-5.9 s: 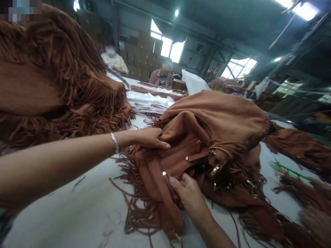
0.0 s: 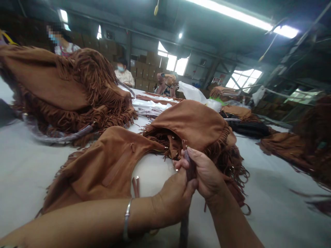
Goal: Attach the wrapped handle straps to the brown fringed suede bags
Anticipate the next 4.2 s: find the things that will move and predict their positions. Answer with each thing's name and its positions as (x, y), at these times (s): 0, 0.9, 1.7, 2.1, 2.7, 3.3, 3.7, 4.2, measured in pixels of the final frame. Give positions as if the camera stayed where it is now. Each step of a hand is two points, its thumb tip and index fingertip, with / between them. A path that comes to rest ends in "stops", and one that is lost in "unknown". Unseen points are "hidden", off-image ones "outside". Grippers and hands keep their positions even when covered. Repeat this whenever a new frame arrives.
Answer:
brown fringed suede bag: (98, 176) (109, 175) (111, 181) (111, 179) (108, 177) (109, 176) (114, 172) (110, 179)
plastic-wrapped handle strap: (186, 196) (182, 164) (184, 177) (178, 175) stops
right hand: (186, 148)/(182, 154) (172, 145)/(172, 150) (178, 142)/(174, 142) (173, 143)/(172, 144) (164, 151)/(164, 154) (163, 151)/(163, 155) (168, 147)/(169, 152) (171, 146)/(172, 151)

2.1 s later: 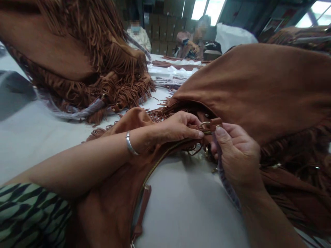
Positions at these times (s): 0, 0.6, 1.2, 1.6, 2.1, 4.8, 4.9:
brown fringed suede bag: (116, 186) (114, 178) (113, 180) (121, 174) (120, 178) hidden (154, 142)
plastic-wrapped handle strap: (225, 180) (219, 178) (220, 183) (224, 181) (225, 184) hidden (245, 182)
left hand: (204, 135)/(201, 132) (193, 136)/(190, 127) (190, 122)/(197, 126) (191, 129)/(200, 125) (203, 157)/(200, 140) unknown
right hand: (216, 126)/(212, 127) (198, 137)/(196, 140) (196, 138)/(194, 142) (207, 132)/(205, 139) (212, 132)/(211, 138) unknown

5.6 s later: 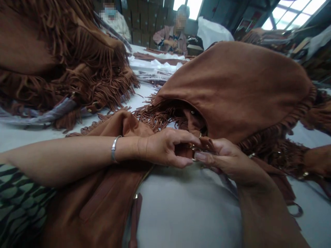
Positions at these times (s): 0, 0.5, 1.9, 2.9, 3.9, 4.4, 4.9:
plastic-wrapped handle strap: (228, 183) (227, 181) (221, 184) (214, 181) (212, 183) (211, 183) (219, 186)
left hand: (192, 161)/(201, 148) (187, 146)/(195, 133) (188, 159)/(192, 149) (187, 152)/(195, 139) (187, 170)/(187, 157) (185, 156)/(187, 141) (187, 152)/(193, 141)
right hand: (195, 154)/(198, 158) (211, 131)/(201, 149) (196, 140)/(198, 148) (199, 141)/(198, 148) (194, 156)/(199, 170) (188, 152)/(190, 164) (190, 142)/(195, 155)

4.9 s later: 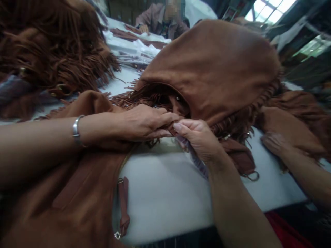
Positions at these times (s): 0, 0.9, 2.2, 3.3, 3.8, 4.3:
brown fringed suede bag: (75, 172) (51, 198) (67, 175) (43, 218) (31, 204) (66, 191)
plastic-wrapped handle strap: (199, 164) (219, 206) (189, 176) (220, 207) (229, 194) (221, 199)
left hand: (171, 136)/(178, 125) (161, 146)/(168, 123) (179, 150)/(176, 144) (184, 149)/(186, 143) (182, 130)/(192, 119) (191, 117)/(187, 119)
right hand: (173, 125)/(179, 139) (187, 144)/(187, 151) (179, 155)/(177, 168) (192, 165)/(188, 169) (195, 134)/(188, 141) (218, 142)/(211, 153)

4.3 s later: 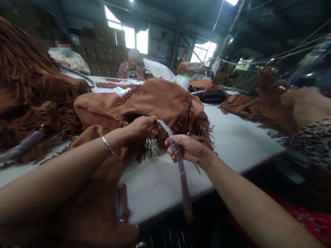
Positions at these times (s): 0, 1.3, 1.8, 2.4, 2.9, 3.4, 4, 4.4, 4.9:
brown fringed suede bag: (88, 179) (70, 191) (70, 191) (70, 191) (84, 187) (98, 173) (121, 155) (121, 157) (116, 154)
plastic-wrapped handle strap: (179, 162) (172, 142) (161, 129) (163, 142) (178, 145) (172, 153) (180, 159) (178, 157) (175, 158)
left hand: (157, 125)/(156, 127) (168, 152)/(168, 157) (151, 75)/(147, 109) (137, 142)/(130, 146) (125, 247)/(125, 211) (135, 154)/(128, 160) (152, 148)/(148, 150) (173, 155)/(165, 148) (169, 156)/(162, 151)
right hand: (170, 132)/(167, 139) (155, 132)/(146, 136) (154, 105)/(139, 85) (146, 140)/(150, 141) (132, 169)/(142, 171) (159, 131)/(159, 138) (168, 130)/(168, 138) (170, 131)/(169, 136) (166, 132)/(168, 138)

